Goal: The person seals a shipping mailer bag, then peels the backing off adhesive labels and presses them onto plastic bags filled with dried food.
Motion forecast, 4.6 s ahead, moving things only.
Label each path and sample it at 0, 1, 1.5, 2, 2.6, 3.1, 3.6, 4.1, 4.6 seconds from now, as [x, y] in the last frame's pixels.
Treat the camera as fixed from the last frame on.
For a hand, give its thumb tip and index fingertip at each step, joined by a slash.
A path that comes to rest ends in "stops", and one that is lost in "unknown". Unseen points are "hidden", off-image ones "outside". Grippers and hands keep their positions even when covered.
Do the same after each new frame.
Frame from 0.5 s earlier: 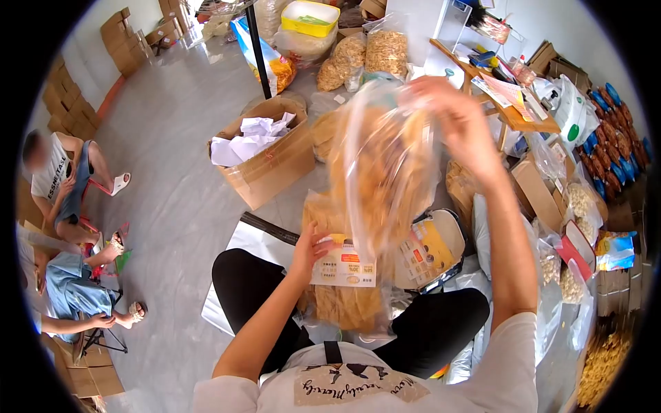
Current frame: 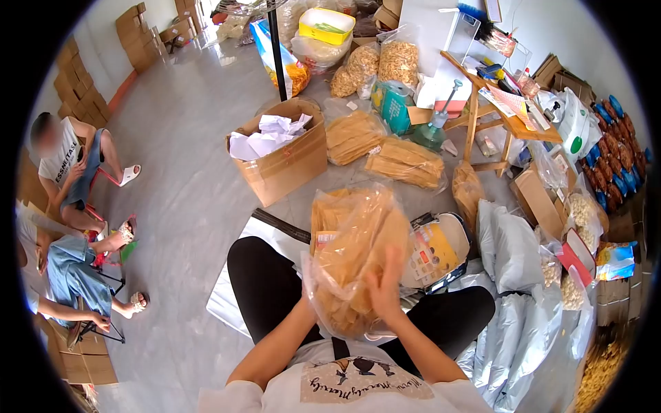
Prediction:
clear plastic bag of dried tofu sheets: [356, 260] [355, 248] [357, 237] stops
yellow and white adhesive label: [430, 250] [430, 250] [427, 250] [429, 246] [447, 222] [352, 275] [354, 276] [353, 285] [356, 283]
left hand: [312, 252]/[344, 245] [355, 261]/[350, 237] [350, 255]/[339, 229] [352, 255]/[340, 228] [372, 262]/[364, 232] [354, 241]/[353, 217] [350, 254]/[340, 245] [356, 263]/[359, 264] [361, 269]/[362, 270]
right hand: [358, 280]/[377, 250] [353, 276]/[360, 250] [416, 268]/[422, 269] [423, 263]/[425, 267] [461, 232]/[462, 232] [401, 270]/[394, 262] [376, 271]/[376, 261] [365, 271]/[363, 251] [372, 271]/[370, 267]

